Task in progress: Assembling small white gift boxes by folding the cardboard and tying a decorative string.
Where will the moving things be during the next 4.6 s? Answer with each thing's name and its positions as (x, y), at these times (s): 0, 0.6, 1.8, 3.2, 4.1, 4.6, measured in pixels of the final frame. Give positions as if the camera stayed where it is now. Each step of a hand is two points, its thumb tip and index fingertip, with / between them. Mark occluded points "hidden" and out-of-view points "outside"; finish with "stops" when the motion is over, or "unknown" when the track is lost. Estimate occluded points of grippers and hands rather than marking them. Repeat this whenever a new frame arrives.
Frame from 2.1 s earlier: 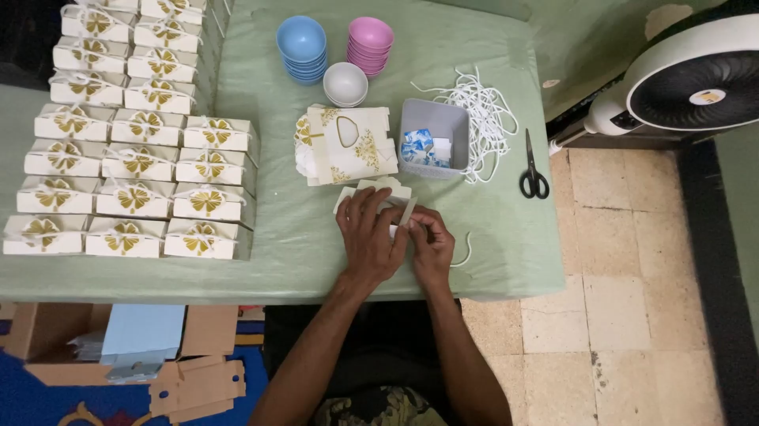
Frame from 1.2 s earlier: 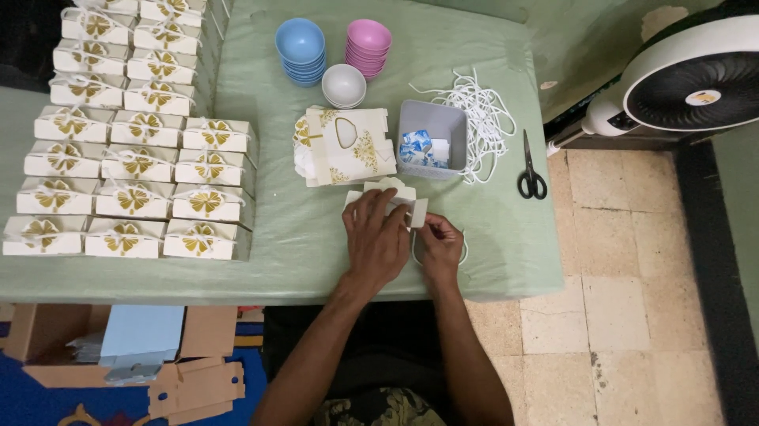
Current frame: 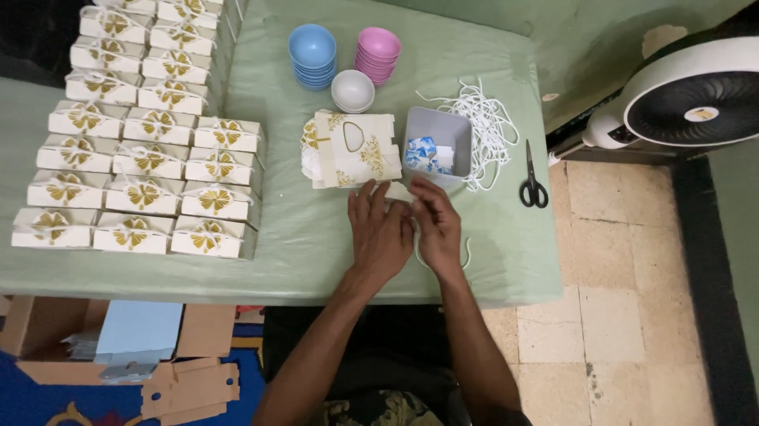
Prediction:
small white gift box with gold bow print: (396, 211) (394, 214) (377, 218) stops
white string piece: (419, 250) (461, 256) (368, 209) stops
left hand: (404, 221)/(402, 216) (386, 208)/(390, 206) (354, 199)/(359, 211) stops
right hand: (418, 201)/(411, 187) (399, 209)/(394, 200) (377, 208)/(375, 208) stops

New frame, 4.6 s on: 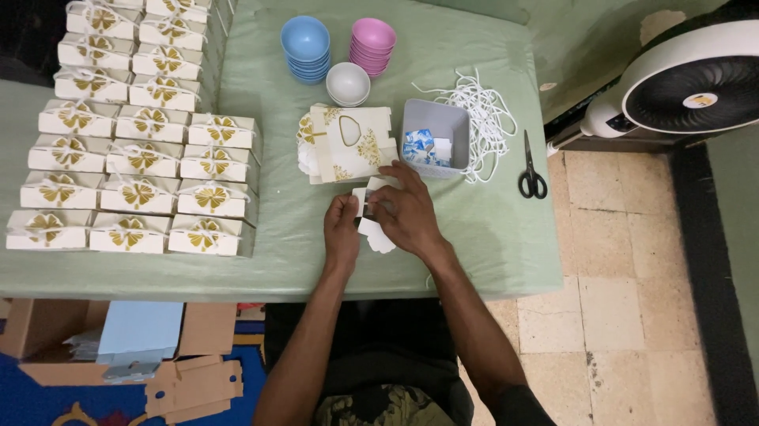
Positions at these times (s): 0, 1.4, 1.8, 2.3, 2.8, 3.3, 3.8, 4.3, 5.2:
white string piece: (365, 205) hidden (376, 208) (392, 215) (389, 209) (388, 208) (387, 207) (388, 205) (380, 204)
left hand: (352, 196)/(357, 209) (360, 212)/(363, 197) (356, 208)/(360, 202) (351, 211)/(355, 212) (337, 220)/(338, 216) (342, 219)/(347, 219) (338, 215)/(347, 212) (335, 215)/(343, 211) (331, 217)/(337, 219)
right hand: (374, 203)/(372, 203) (368, 203)/(369, 204) (385, 198)/(380, 184) (417, 244)/(423, 223) (429, 225)/(425, 218) (427, 220)/(417, 219) (426, 220)/(422, 216) (429, 216)/(428, 210) (431, 212)/(424, 211)

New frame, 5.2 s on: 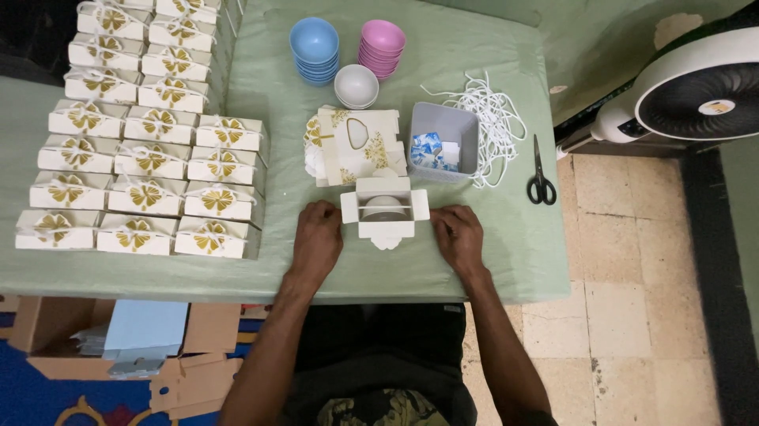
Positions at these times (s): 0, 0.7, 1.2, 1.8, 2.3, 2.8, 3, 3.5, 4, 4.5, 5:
left hand: (336, 218)/(342, 221) (343, 217)/(351, 216) (344, 219)/(352, 220) (340, 233)/(349, 219) (338, 230)/(344, 210) (349, 225)/(341, 201) (357, 223)/(344, 196) (363, 223)/(356, 191) (381, 237)/(369, 198) (377, 234)/(374, 198) (372, 229)/(376, 199)
right hand: (437, 216)/(430, 215) (440, 218)/(434, 216) (440, 222)/(434, 223) (423, 237)/(428, 226) (422, 235)/(431, 210) (435, 233)/(440, 203) (429, 236)/(444, 201) (408, 252)/(438, 199) (403, 252)/(430, 194) (398, 249)/(413, 197) (425, 227)/(411, 198)

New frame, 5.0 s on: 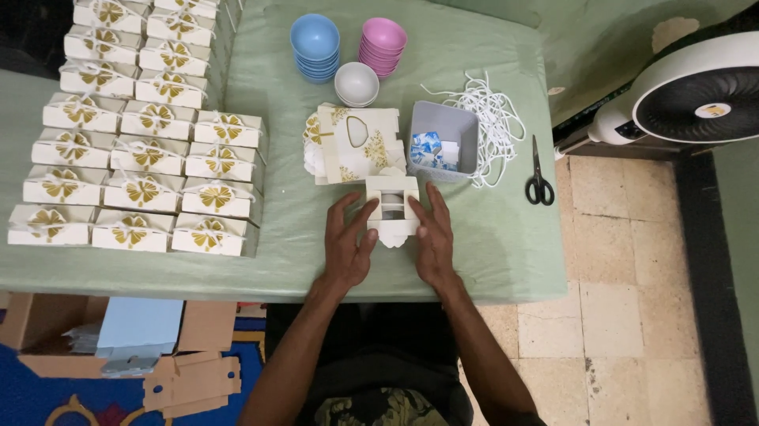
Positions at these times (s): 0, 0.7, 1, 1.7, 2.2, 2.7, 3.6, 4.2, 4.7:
left hand: (371, 229)/(375, 199) (369, 227)/(375, 198) (369, 229)/(376, 198) (366, 227)/(377, 209) (356, 231)/(378, 208) (386, 234)/(378, 207) (375, 214)/(378, 212) stops
right hand: (424, 228)/(410, 198) (426, 225)/(410, 198) (419, 219)/(409, 197) (419, 216)/(409, 199) (424, 231)/(410, 198) (418, 228)/(410, 198) (418, 197)/(413, 179) (410, 189)/(408, 174) (420, 193)/(408, 191)

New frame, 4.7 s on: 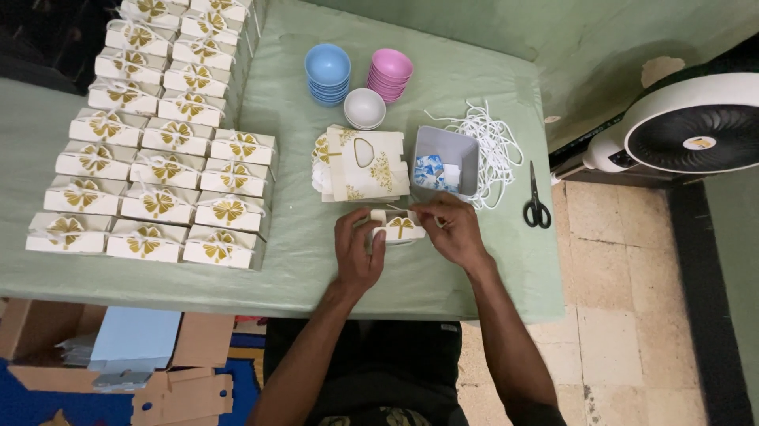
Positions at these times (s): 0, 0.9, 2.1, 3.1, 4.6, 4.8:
left hand: (381, 232)/(379, 224) (404, 230)/(394, 233) (397, 226)/(393, 231) (390, 222)/(387, 230) (401, 237)/(394, 238) (396, 236)/(391, 238)
right hand: (423, 212)/(411, 209) (405, 207)/(414, 211) (407, 211)/(408, 224) (406, 208)/(410, 219) stops

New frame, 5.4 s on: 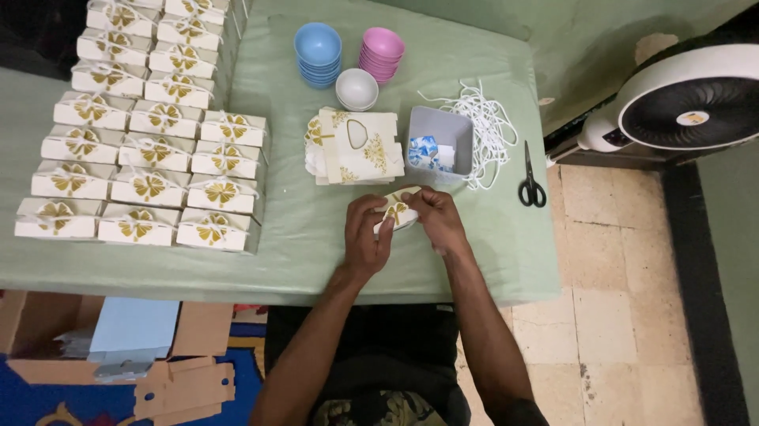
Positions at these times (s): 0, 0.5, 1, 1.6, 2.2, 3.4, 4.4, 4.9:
small white gift box with gold bow print: (397, 211) (400, 223) (408, 238) (409, 240) (409, 238) (406, 235) (406, 229) (406, 228)
left hand: (391, 218)/(387, 220) (389, 225)/(386, 238) (402, 230)/(394, 244) (401, 232)/(393, 243) (397, 231)/(393, 243) (389, 229)/(384, 240) (392, 224)/(388, 228) (391, 224)/(387, 227)
right hand: (398, 191)/(407, 211) (399, 203)/(408, 224) (405, 216)/(408, 237) (407, 223)/(409, 241) (412, 225)/(412, 238) (412, 224)/(416, 232) stops

